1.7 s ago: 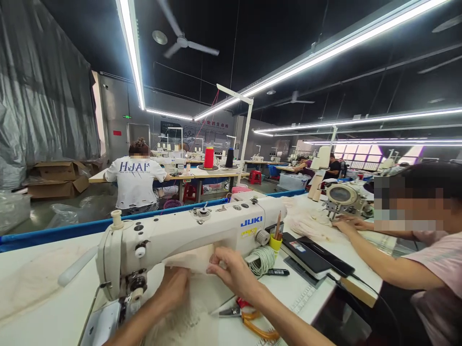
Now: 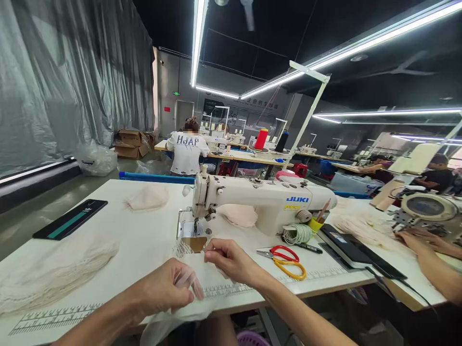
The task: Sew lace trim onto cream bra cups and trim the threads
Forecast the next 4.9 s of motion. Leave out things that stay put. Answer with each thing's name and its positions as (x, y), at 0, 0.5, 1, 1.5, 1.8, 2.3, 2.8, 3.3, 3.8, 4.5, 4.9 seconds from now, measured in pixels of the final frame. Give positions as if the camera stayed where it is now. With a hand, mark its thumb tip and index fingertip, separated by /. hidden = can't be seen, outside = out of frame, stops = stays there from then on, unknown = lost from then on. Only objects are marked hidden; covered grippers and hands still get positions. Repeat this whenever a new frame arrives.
sheer lace cup piece: (180, 298) (167, 266) (180, 264) (181, 263) (181, 261) (179, 263) (185, 257) (186, 254) (189, 249) (190, 248) (193, 246)
sheer lace cup piece: hidden hidden (221, 252) (226, 255) (228, 245) (249, 244) stops
left hand: (190, 298)/(200, 300) (177, 260)/(169, 268) (158, 269)/(168, 274) (177, 292)/(181, 268) (176, 293)/(178, 267) (185, 244)/(192, 243) (191, 235)/(187, 242) (194, 236)/(188, 241) (193, 232)/(188, 237) (192, 234)/(188, 237) (187, 233)/(195, 238)
right hand: (205, 253)/(209, 261) (187, 243)/(195, 248) (235, 257)/(232, 251) (263, 250)/(263, 244) (216, 265)/(213, 249) (196, 258)/(193, 264) (204, 249)/(199, 254) (203, 250)/(201, 257) (205, 244)/(204, 250) (205, 242)/(203, 247) (205, 240)/(201, 244)

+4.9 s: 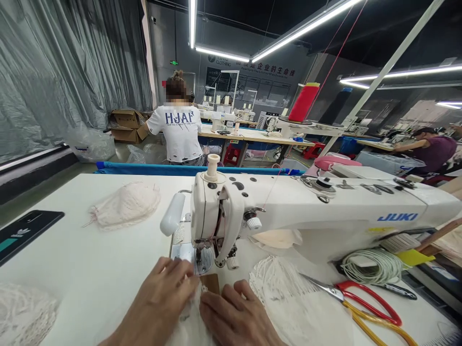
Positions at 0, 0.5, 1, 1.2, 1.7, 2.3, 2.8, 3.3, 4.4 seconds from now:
sheer lace cup piece: (189, 315) (185, 293) (184, 280) (182, 268) (182, 258) (179, 256) (179, 249) (181, 259) (195, 285)
left hand: (181, 278)/(195, 287) (183, 265)/(197, 272) (186, 257)/(194, 270) (190, 273)/(198, 282) (194, 286)/(193, 290) (193, 283)/(192, 292) (194, 274)/(189, 280) (195, 294)/(194, 291) (187, 285)/(193, 303)
right hand: (213, 304)/(204, 307) (205, 310)/(204, 295) (204, 313)/(200, 289) (200, 331)/(201, 298) (200, 324)/(202, 287) (204, 327)/(204, 288) (201, 325)/(200, 279) (203, 339)/(195, 283) outside/(206, 293)

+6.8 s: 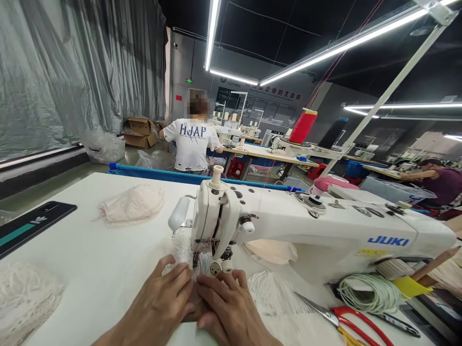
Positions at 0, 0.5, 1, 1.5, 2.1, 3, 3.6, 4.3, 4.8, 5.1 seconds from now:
sheer lace cup piece: (184, 255) (182, 251) (196, 340) (194, 331) (186, 324) (190, 292) (193, 277) (192, 276) (190, 271) (191, 268)
left hand: (191, 289)/(196, 295) (186, 276)/(196, 274) outside/(190, 331) (178, 300)/(186, 284) (193, 275)/(181, 291) (187, 262)/(192, 261) (209, 323)/(202, 303) (187, 285)/(192, 300) (186, 296)/(197, 297) (191, 295)/(200, 295)
right hand: (195, 329)/(196, 291) (196, 328)/(196, 291) (207, 304)/(200, 296) (221, 294)/(216, 301) (206, 315)/(202, 304) (197, 308)/(203, 270) (205, 298)/(209, 303) (206, 291)/(204, 303) (208, 295)/(205, 309) (206, 294)/(208, 308)

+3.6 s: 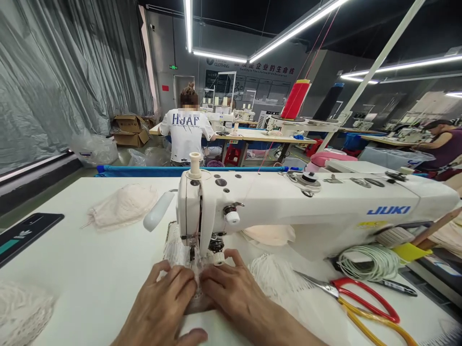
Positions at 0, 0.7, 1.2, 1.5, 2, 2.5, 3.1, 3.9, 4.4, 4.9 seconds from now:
sheer lace cup piece: (189, 271) (187, 271) (187, 266) (186, 262) (183, 251) (189, 254) (184, 253) (167, 260) outside hidden
left hand: (207, 315)/(200, 296) (181, 281)/(190, 294) (183, 290)/(196, 290) (187, 290)/(199, 287) (187, 265)/(198, 265) (185, 275)/(195, 271) (185, 279)/(194, 276) (176, 279)/(171, 268) outside unknown
right hand: (202, 290)/(207, 295) (203, 284)/(202, 295) (205, 288)/(204, 300) (204, 287)/(206, 299) (194, 289)/(200, 272) (206, 286)/(218, 279) (205, 295)/(208, 281) (196, 294)/(203, 285) outside unknown

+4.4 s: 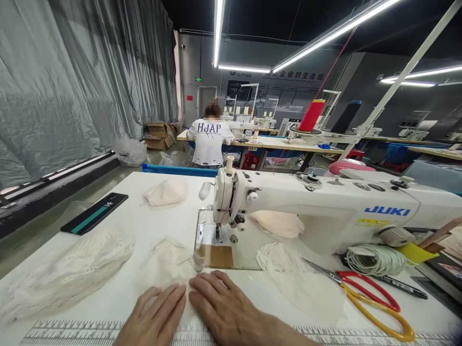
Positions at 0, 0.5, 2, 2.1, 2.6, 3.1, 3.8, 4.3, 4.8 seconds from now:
sheer lace cup piece: (170, 274) outside (193, 252) (192, 249) (191, 245) (192, 240) (188, 239) (188, 226) (192, 224)
right hand: (197, 319)/(188, 295) outside (216, 266)/(214, 260) (214, 264)/(213, 258) (236, 254)/(225, 251) (231, 260)/(226, 262) (228, 256)/(226, 262) (227, 249)/(222, 249) (222, 255)/(221, 250)

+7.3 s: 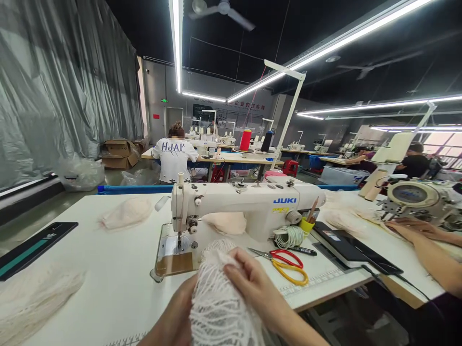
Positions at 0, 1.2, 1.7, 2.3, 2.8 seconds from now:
sheer lace cup piece: (220, 298) outside outside outside outside
right hand: (223, 265)/(227, 272) outside unknown

